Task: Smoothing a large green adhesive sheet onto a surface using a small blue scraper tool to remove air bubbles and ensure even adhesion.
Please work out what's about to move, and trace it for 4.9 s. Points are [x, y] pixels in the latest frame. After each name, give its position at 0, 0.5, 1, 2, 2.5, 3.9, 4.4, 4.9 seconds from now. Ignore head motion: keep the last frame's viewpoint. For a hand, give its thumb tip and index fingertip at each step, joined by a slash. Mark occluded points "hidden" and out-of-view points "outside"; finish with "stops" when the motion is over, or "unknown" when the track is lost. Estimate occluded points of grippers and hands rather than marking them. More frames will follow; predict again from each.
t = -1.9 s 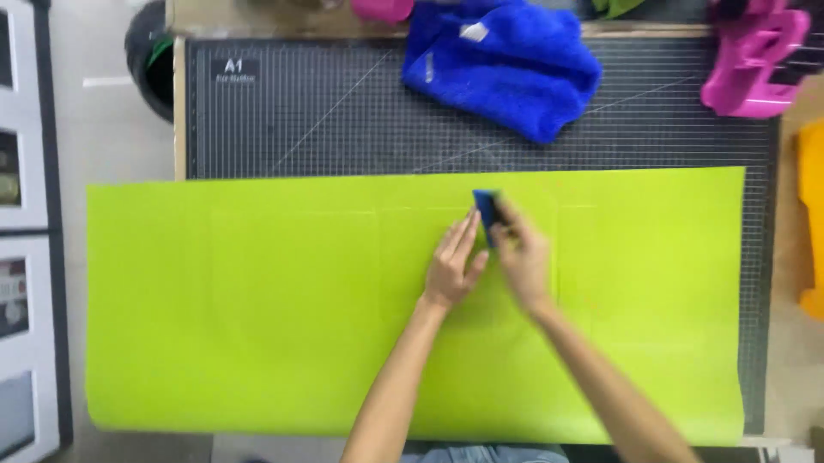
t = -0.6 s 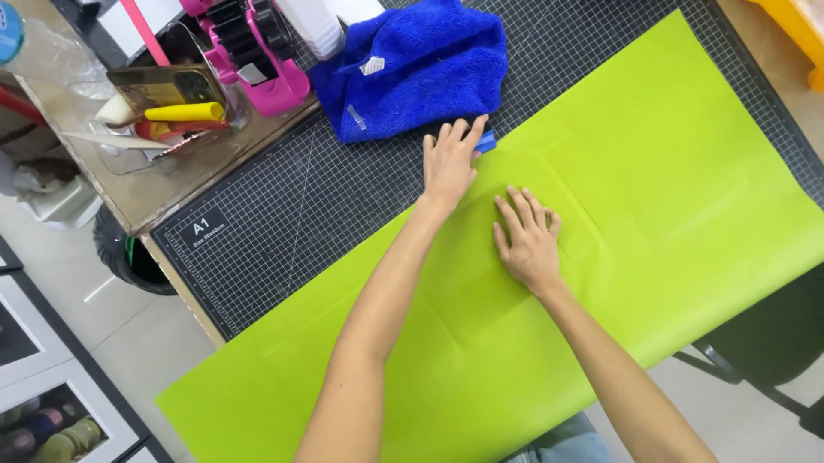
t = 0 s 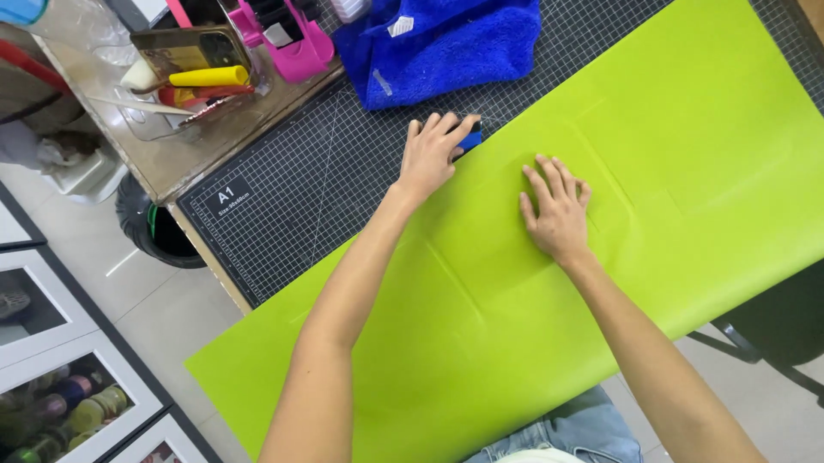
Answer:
small blue scraper with black felt edge: [465, 140] [464, 136] [485, 126] [414, 161] [412, 172] [534, 106] [530, 105] [533, 111]
left hand: [461, 151]/[478, 118] [455, 139]/[466, 104] [484, 132]/[492, 132] [420, 176]/[431, 178] [375, 177]/[418, 163] [535, 119]/[559, 108] [534, 123]/[559, 116] [541, 137]/[568, 129]

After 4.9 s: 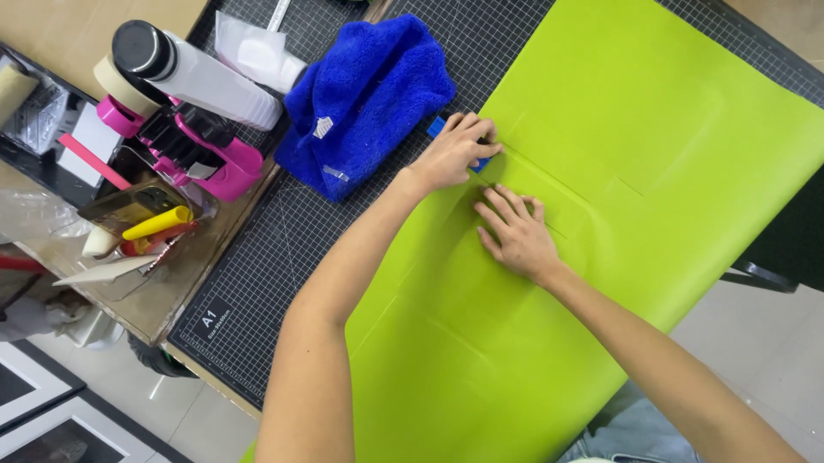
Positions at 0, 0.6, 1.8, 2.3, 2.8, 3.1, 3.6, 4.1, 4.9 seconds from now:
small blue scraper with black felt edge: [461, 144] [412, 186] [376, 243] [386, 248] [532, 325] [556, 218] [520, 276] [551, 258] [535, 299]
left hand: [478, 164]/[499, 150] [420, 191]/[429, 175] [391, 270]/[402, 260] [404, 274]/[411, 264] [508, 289]/[511, 266] [489, 274]/[482, 243] stops
right hand: [477, 228]/[474, 206] [480, 225]/[471, 199] [485, 231]/[476, 208] [482, 227]/[474, 202] [515, 288]/[511, 261] [555, 223]/[559, 202] [533, 281]/[523, 266] [554, 264]/[552, 251] [532, 310]/[535, 291]

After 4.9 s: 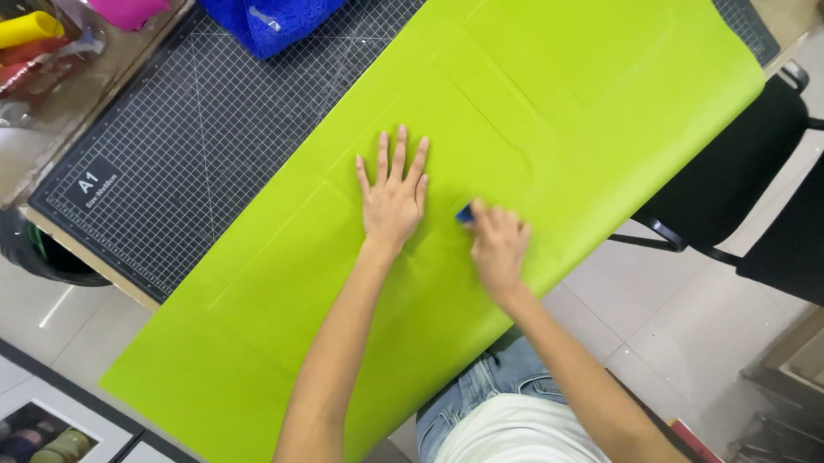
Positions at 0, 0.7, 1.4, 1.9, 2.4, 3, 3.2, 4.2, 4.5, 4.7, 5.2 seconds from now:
small blue scraper with black felt edge: [471, 215] [535, 136] [472, 207] [535, 178] [523, 204] [452, 272] [484, 226] [529, 144] [522, 153] [498, 217] [465, 270]
right hand: [467, 227]/[472, 206] [528, 146]/[544, 123] [468, 220]/[480, 194] [523, 183]/[548, 166] [512, 200]/[542, 198] [440, 272]/[463, 251] [474, 234]/[490, 214] [520, 155]/[533, 133] [525, 160]/[525, 144] [485, 224]/[475, 201] [453, 274]/[446, 250]

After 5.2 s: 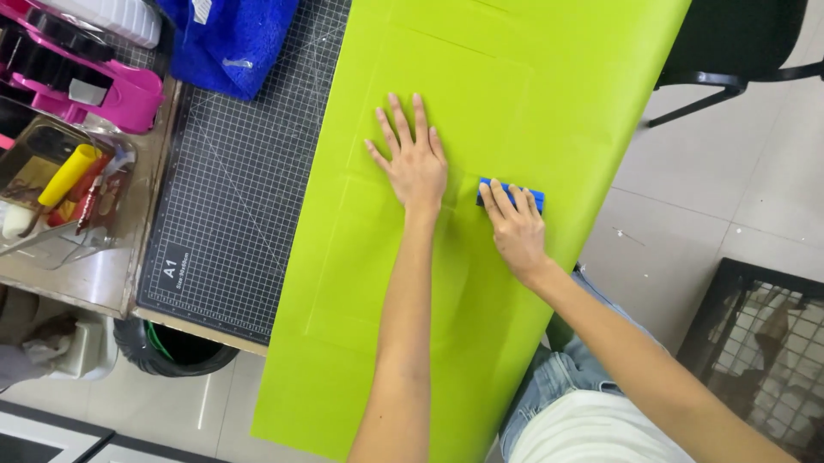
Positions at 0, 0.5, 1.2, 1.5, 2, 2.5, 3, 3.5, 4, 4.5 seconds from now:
small blue scraper with black felt edge: [511, 198] [487, 190] [530, 62] [501, 125] outside [365, 105] [344, 133] [290, 216] [306, 282] [283, 255]
left hand: [431, 130]/[418, 97] [430, 129]/[417, 96] [432, 131]/[416, 97] [432, 133]/[419, 97] [431, 134]/[418, 95] [350, 221]/[324, 223] [347, 336]/[323, 328] [350, 340]/[320, 334] [347, 344]/[312, 347] [346, 351]/[311, 352]
right hand: [502, 208]/[483, 188] [476, 199]/[459, 178] [499, 58]/[509, 54] [486, 132]/[494, 123] [361, 24]/[368, 6] [355, 125]/[361, 115] [338, 154]/[334, 138] [288, 240]/[280, 223] [304, 296]/[302, 285] [275, 272]/[276, 255]

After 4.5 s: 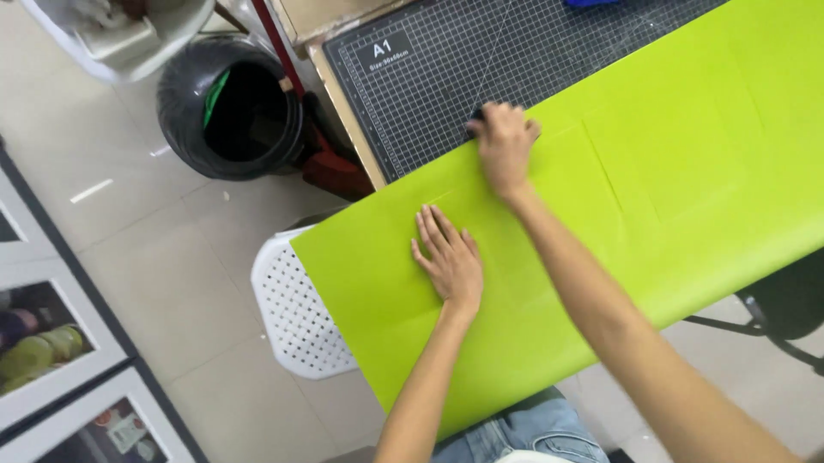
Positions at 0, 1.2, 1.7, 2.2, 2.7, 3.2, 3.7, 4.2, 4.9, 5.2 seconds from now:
small blue scraper with black felt edge: [489, 117] [537, 88] [486, 114] [431, 149] [525, 110] [548, 98] [553, 132] [548, 100] [510, 105] [433, 143]
left hand: [462, 234]/[436, 209] [536, 100]/[554, 65] [486, 125]/[503, 94] [431, 161]/[449, 130] [516, 122]/[545, 102] [544, 112]/[573, 103] [544, 143]/[574, 135] [547, 112]/[572, 111] [513, 121]/[520, 132] [427, 171]/[445, 167]
right hand: [467, 124]/[482, 111] [510, 199]/[518, 175] stops

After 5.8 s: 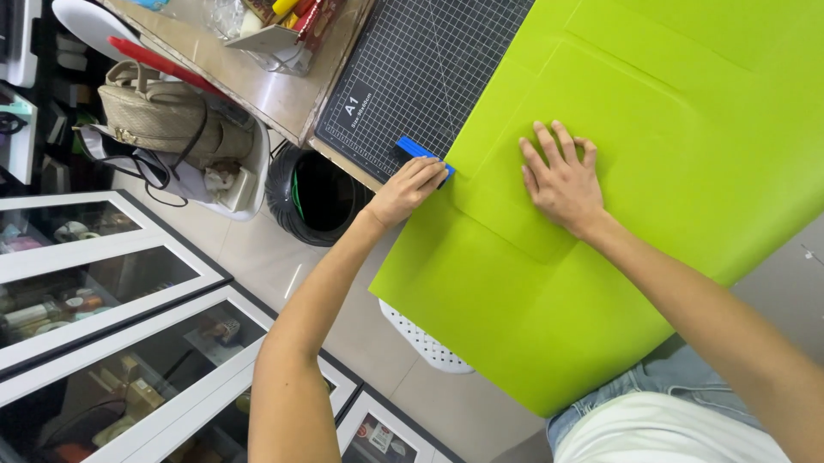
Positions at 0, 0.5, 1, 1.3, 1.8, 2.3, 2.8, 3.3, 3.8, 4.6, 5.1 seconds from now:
small blue scraper with black felt edge: [424, 159] [440, 173] [585, 223] [647, 162] [534, 181] [523, 179] [499, 161] [543, 200] [576, 238] [686, 133] [664, 158]
left hand: [438, 181]/[446, 171] [455, 193]/[463, 186] [565, 211]/[570, 191] [501, 208]/[470, 190] [496, 211]/[468, 193] [490, 211]/[466, 192] [492, 219]/[468, 196] [497, 215]/[471, 194] [540, 209]/[526, 175] stops
right hand: [526, 167]/[522, 141] [526, 170]/[521, 146] [576, 211]/[567, 225] [628, 172]/[653, 146] [508, 194]/[502, 191] [510, 182]/[504, 189] [476, 179]/[472, 172] [520, 206]/[511, 188] [555, 244]/[565, 217] [664, 136]/[690, 117] [646, 162]/[673, 141]

